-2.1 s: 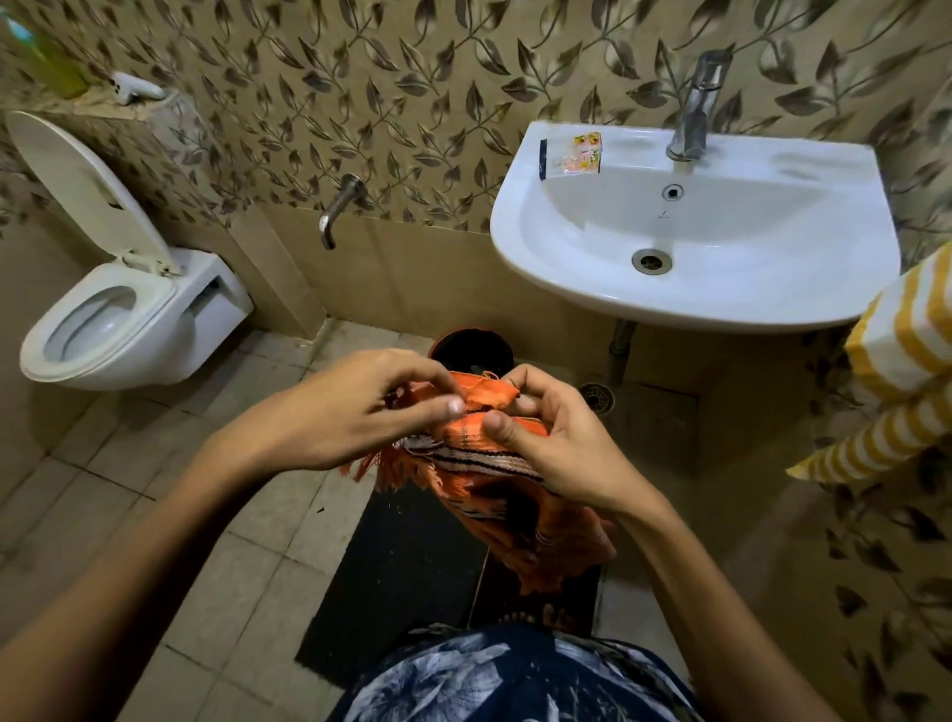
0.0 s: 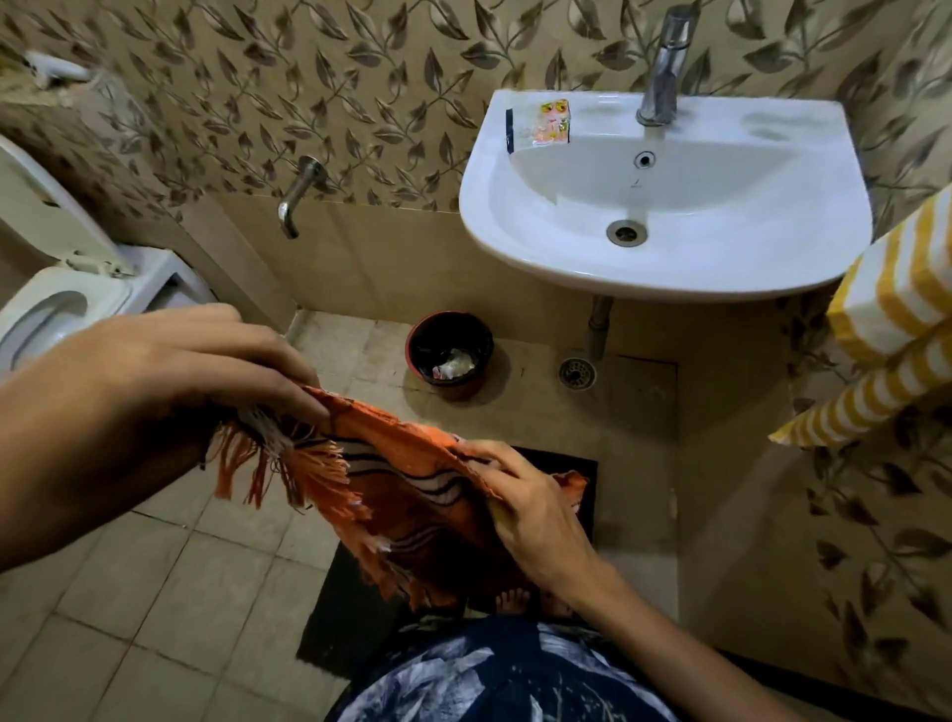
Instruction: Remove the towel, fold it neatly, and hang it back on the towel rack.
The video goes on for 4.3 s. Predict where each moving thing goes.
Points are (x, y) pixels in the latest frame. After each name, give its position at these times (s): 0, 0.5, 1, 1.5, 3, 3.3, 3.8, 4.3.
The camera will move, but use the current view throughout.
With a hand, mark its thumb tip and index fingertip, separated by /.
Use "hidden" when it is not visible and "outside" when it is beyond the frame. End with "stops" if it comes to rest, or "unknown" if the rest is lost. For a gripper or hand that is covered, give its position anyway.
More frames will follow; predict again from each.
orange plaid towel: (416, 499) (407, 502) (439, 487) (482, 527) (425, 553) (431, 549) (429, 536) (439, 499)
right hand: (475, 487)/(450, 464) (495, 471)/(498, 462) (450, 431)/(481, 462) (459, 427)/(486, 454) (408, 478)/(441, 484) (407, 494)/(425, 484) (416, 493)/(430, 478) (440, 480)/(465, 479)

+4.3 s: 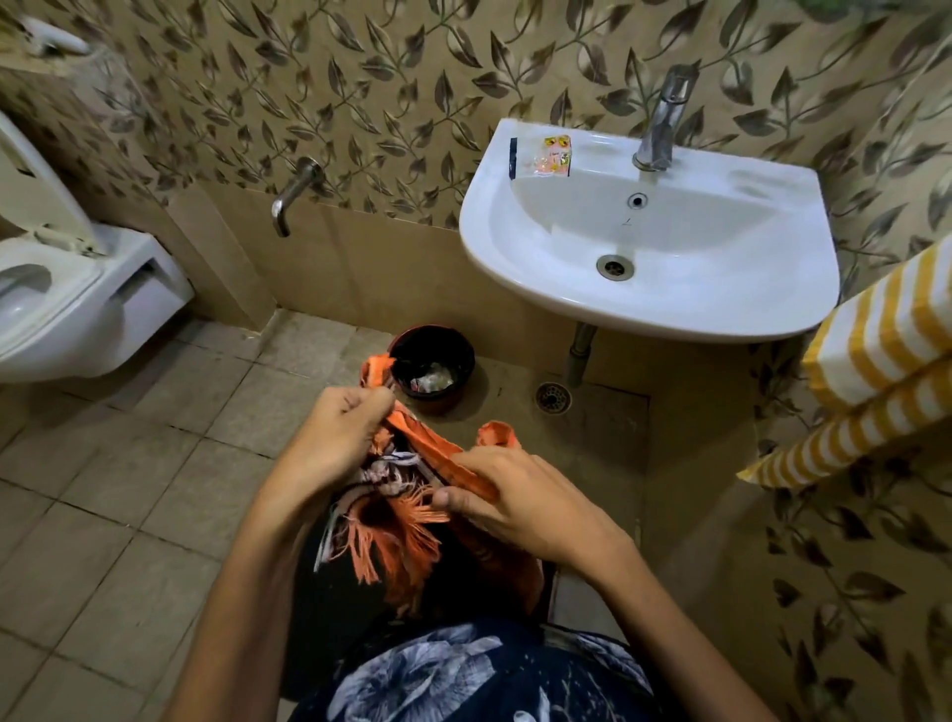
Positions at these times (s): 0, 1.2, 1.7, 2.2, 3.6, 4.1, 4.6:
orange plaid towel: (424, 514) (480, 482) (515, 460) (494, 526) (477, 512) (501, 488) (552, 527)
left hand: (394, 395)/(392, 434) (464, 395)/(442, 432) (506, 387)/(500, 463) (532, 450)/(500, 505) (426, 428)/(416, 459) (471, 440)/(454, 471) (488, 480)/(495, 451)
right hand: (427, 494)/(451, 495) (498, 487)/(499, 480) (523, 443)/(540, 461) (499, 487)/(499, 483) (555, 566)/(581, 560) (577, 487)/(596, 497) (571, 481)/(567, 465)

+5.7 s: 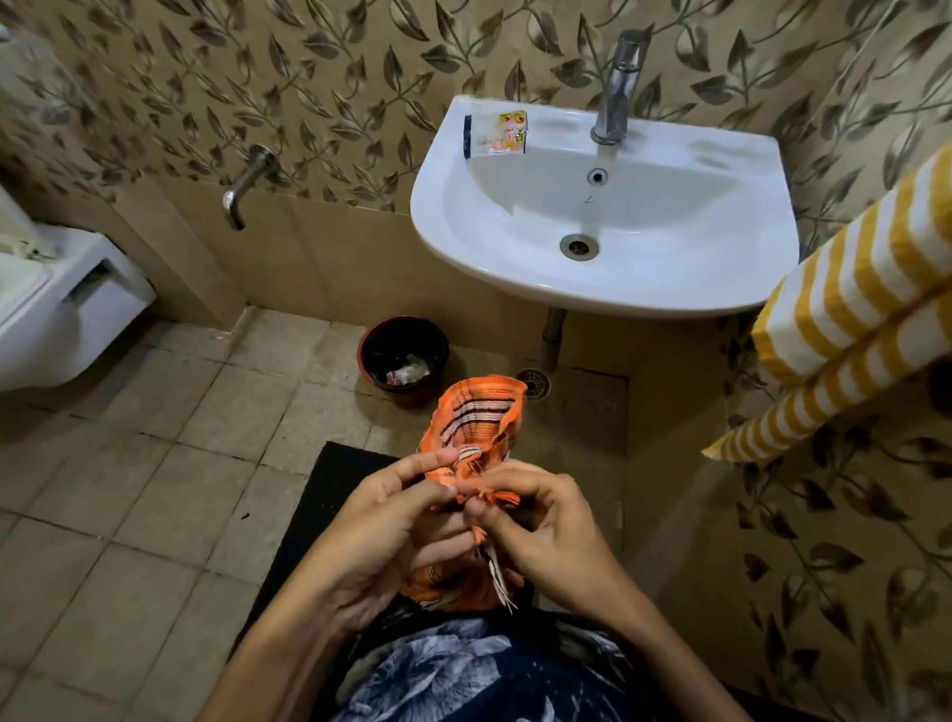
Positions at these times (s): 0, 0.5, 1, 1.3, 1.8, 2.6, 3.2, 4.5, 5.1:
orange plaid towel: (469, 454) (471, 531) (476, 534) (496, 515) (535, 431) (592, 475) (583, 495) (553, 385) (549, 397)
left hand: (460, 484)/(470, 450) (478, 438)/(489, 446) (508, 442)/(520, 435) (471, 416)/(484, 401) (404, 342)/(410, 329) (474, 446)/(518, 400) (485, 553)/(566, 421) (461, 306)/(477, 293) (497, 284)/(501, 218)
right hand: (466, 497)/(450, 483) (480, 474)/(470, 500) (492, 476)/(474, 492) (567, 458)/(550, 476) (740, 396)/(733, 368) (786, 384)/(791, 351) (743, 371)/(745, 333) (632, 307)/(641, 285) (688, 272)/(665, 302)

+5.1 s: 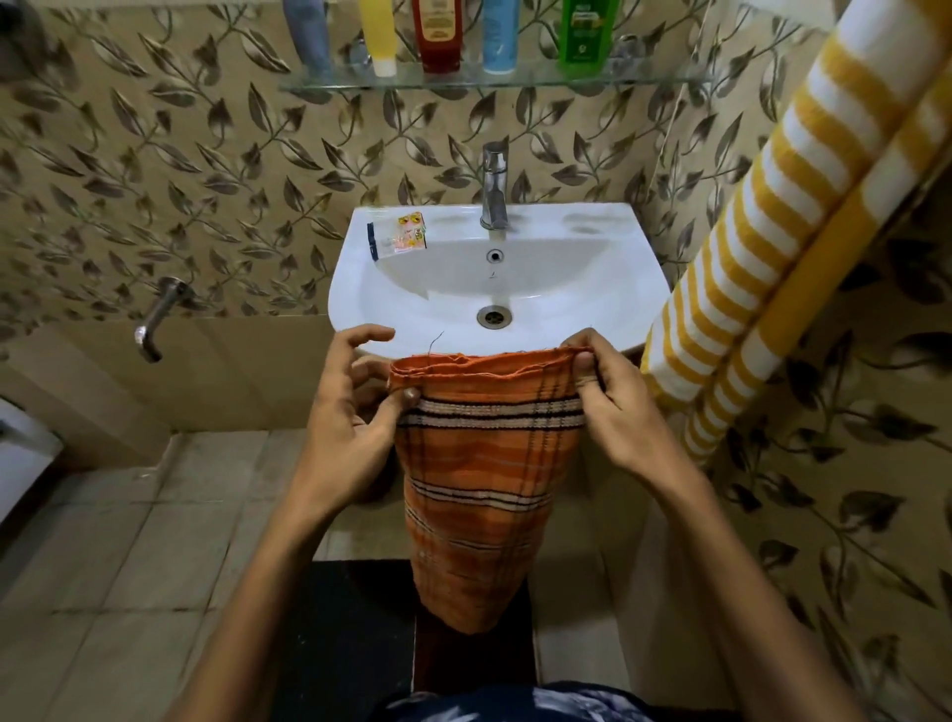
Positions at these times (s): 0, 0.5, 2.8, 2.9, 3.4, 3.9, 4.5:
orange plaid towel: (479, 476) (497, 519) hidden hidden outside outside outside
left hand: (412, 384)/(400, 332) (390, 413)/(434, 415) unknown
right hand: (568, 343)/(559, 369) (537, 446)/(526, 390) unknown

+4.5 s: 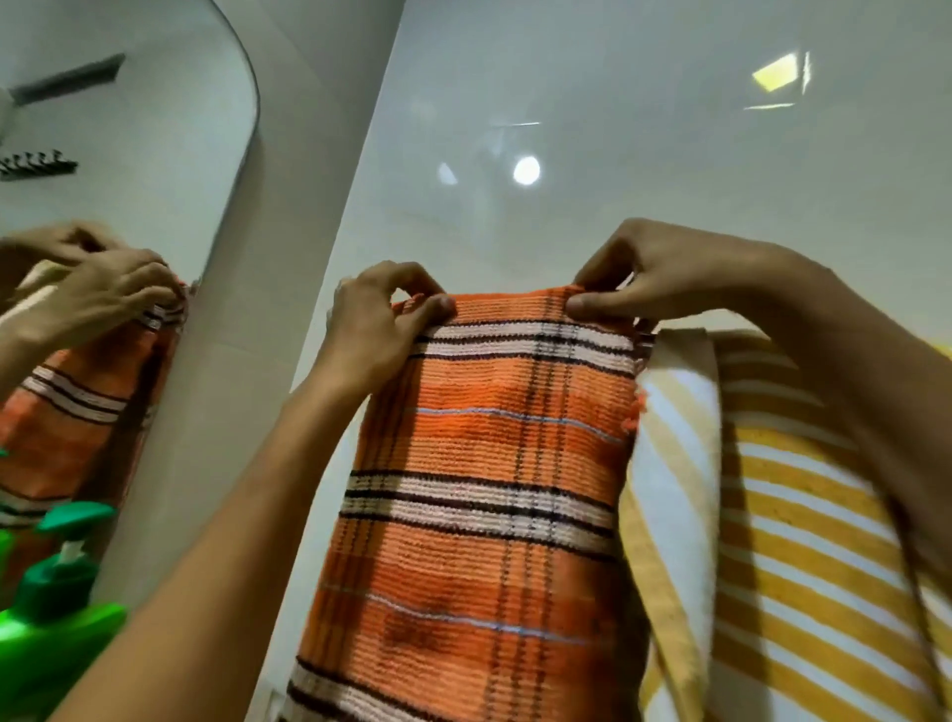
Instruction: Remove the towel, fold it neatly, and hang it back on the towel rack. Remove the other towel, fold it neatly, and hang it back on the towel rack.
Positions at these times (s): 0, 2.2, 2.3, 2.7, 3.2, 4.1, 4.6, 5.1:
orange plaid towel: (483, 499) hidden hidden (409, 516) stops
yellow and white striped towel: (773, 529) (773, 529) (773, 529) (777, 594) (780, 633) outside hidden hidden

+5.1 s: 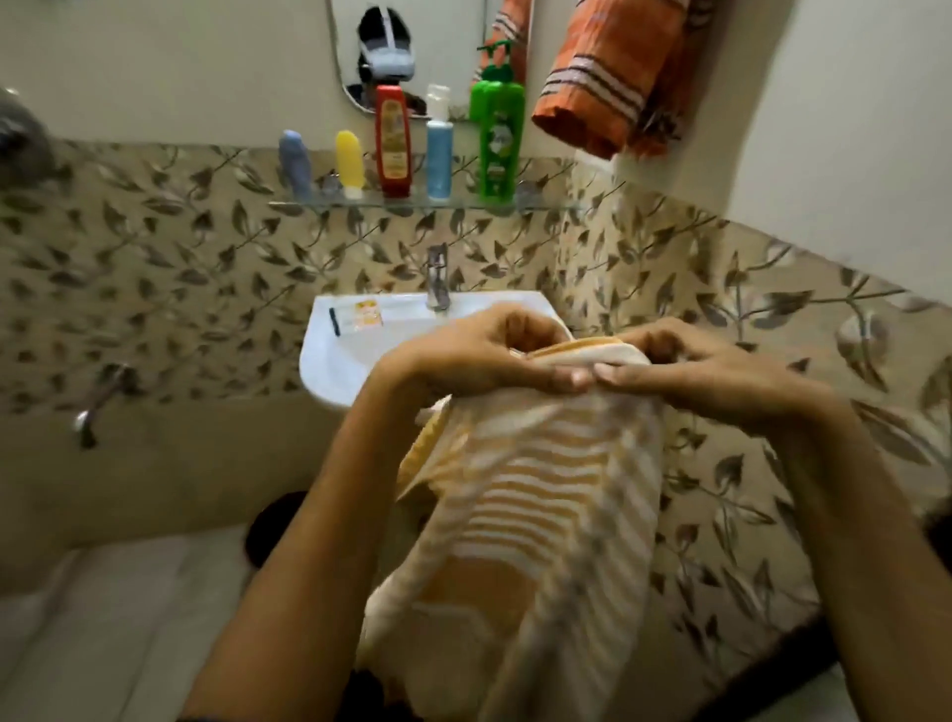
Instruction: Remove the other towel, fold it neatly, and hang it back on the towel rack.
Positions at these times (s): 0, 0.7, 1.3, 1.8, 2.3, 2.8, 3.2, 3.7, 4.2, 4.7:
yellow and white striped towel: (528, 521) (485, 543) (411, 482) (458, 425) (411, 460) (462, 458) (438, 525) (432, 492) (454, 498) (435, 521)
left hand: (580, 382)/(582, 380) (360, 432)/(340, 445) (396, 308)/(398, 326) (390, 378)/(395, 424) (410, 312)/(395, 351) (379, 399)/(358, 444) (408, 380)/(414, 394) (390, 404)/(368, 429) (402, 417)/(358, 419) (396, 390)/(378, 393)
right hand: (590, 381)/(567, 389) (529, 402)/(521, 388) (387, 335)/(390, 337) (508, 227)/(500, 236) (387, 333)/(416, 351) (498, 275)/(509, 316) (410, 383)/(421, 351) (458, 336)/(482, 360) (481, 353)/(487, 373) (371, 399)/(394, 413)

